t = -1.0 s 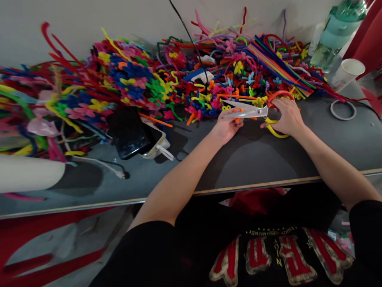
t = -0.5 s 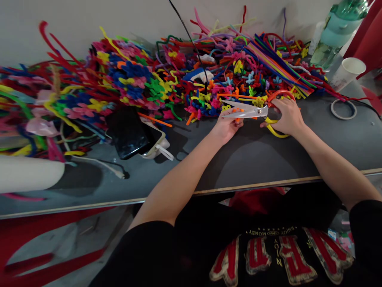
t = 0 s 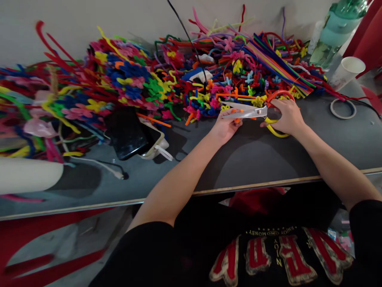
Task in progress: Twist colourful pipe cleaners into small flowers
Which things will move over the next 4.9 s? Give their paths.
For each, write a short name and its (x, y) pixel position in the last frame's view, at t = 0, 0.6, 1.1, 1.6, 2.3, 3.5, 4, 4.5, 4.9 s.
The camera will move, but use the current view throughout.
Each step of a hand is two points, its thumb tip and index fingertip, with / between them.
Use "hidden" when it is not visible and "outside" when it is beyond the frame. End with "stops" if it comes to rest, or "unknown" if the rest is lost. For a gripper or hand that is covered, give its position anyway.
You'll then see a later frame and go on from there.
scissors with red and yellow handles: (263, 112) (263, 111) (278, 90) (274, 93) (268, 98) (295, 83) (272, 101) (272, 102) (269, 105)
orange pipe cleaner flower: (237, 120) (235, 117) (239, 112) (246, 113) (253, 119) (244, 111) (244, 105) (240, 102) (238, 103)
left hand: (244, 115)/(236, 118) (243, 113)/(236, 117) (240, 105)/(237, 110) (251, 111)/(246, 112) (259, 121)/(255, 121) (245, 107)/(244, 115) (243, 104)/(245, 108) (240, 102)/(238, 102) (240, 102)/(237, 109)
right hand: (260, 122)/(267, 109) (261, 121)/(268, 111) (271, 104)/(281, 92) unknown

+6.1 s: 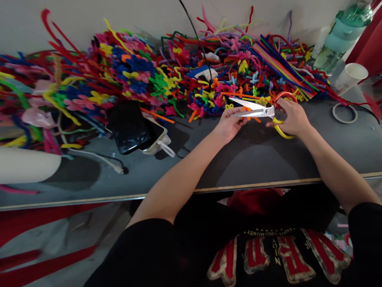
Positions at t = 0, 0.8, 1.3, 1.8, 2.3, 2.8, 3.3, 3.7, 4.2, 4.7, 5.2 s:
scissors with red and yellow handles: (270, 112) (269, 113) (269, 113) (269, 113) (268, 112) (268, 113) (267, 115) (268, 115) (270, 109) (281, 103) (279, 106)
right hand: (264, 125)/(271, 110) (266, 125)/(270, 110) (265, 125)/(270, 108) (266, 124)/(272, 110) (266, 124)/(271, 110) (267, 124)/(270, 110) (266, 128)/(269, 112) (265, 128)/(271, 115) (264, 122)/(273, 109) (277, 112)/(286, 108) (276, 110)/(285, 108)

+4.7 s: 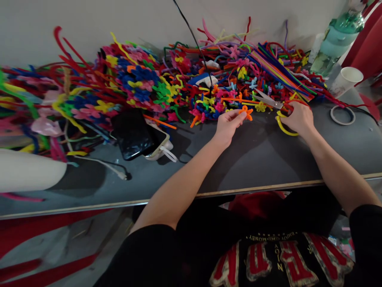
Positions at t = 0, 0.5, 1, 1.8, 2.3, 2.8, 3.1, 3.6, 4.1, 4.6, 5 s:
orange pipe cleaner flower: (247, 113) (250, 117) (248, 117) (251, 120) (250, 120) (252, 121) (253, 119) (253, 122) (253, 125) stops
left hand: (248, 110)/(246, 117) (254, 118)/(251, 118) (253, 117)/(252, 119) (256, 123)/(254, 123) (257, 122)/(252, 125) (254, 116)/(254, 125) (256, 118)/(254, 122) (257, 118)/(252, 127) (259, 122)/(254, 132) (260, 125)/(251, 137) (258, 124)/(250, 136)
right hand: (276, 115)/(285, 111) (275, 113)/(284, 111) (274, 108)/(272, 108) (257, 124)/(256, 126) (258, 121)/(256, 124) (256, 121)/(256, 123) (255, 121)/(257, 125) (258, 123)/(256, 124) (256, 128)/(258, 130) (257, 130)/(257, 133) (256, 134)/(258, 130)

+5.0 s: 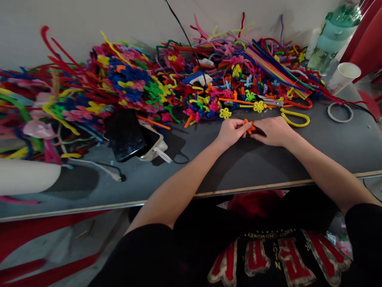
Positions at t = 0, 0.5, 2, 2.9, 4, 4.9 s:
orange pipe cleaner flower: (249, 127) (249, 127) (250, 125) (250, 131) (250, 130) (251, 118)
left hand: (253, 123)/(246, 136) (252, 123)/(248, 134) (255, 122)/(252, 127) (255, 129)/(252, 135) (252, 129)/(250, 135) (252, 121)/(250, 116)
right hand: (252, 133)/(254, 130) (254, 132)/(253, 131) (256, 127)/(257, 128) (255, 133)/(257, 138) (255, 131)/(256, 135) (256, 124)/(258, 130)

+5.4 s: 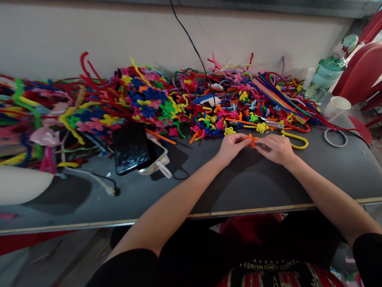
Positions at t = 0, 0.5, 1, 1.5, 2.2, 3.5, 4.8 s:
left hand: (254, 140)/(251, 140) (255, 142)/(252, 142) (256, 143)/(254, 145) (251, 137)/(254, 139) (255, 145)/(253, 142) (249, 140)/(250, 131) (255, 143)/(254, 141)

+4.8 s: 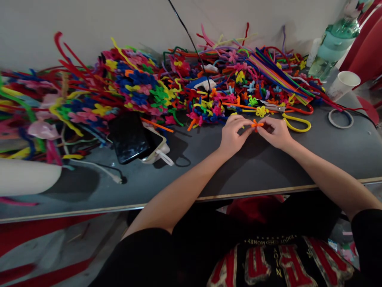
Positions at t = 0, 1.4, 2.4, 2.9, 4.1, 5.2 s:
right hand: (257, 128)/(257, 130) (257, 121)/(261, 134) (257, 122)/(255, 125) (255, 126)/(252, 126) (252, 131)/(253, 128) (254, 127)/(250, 120)

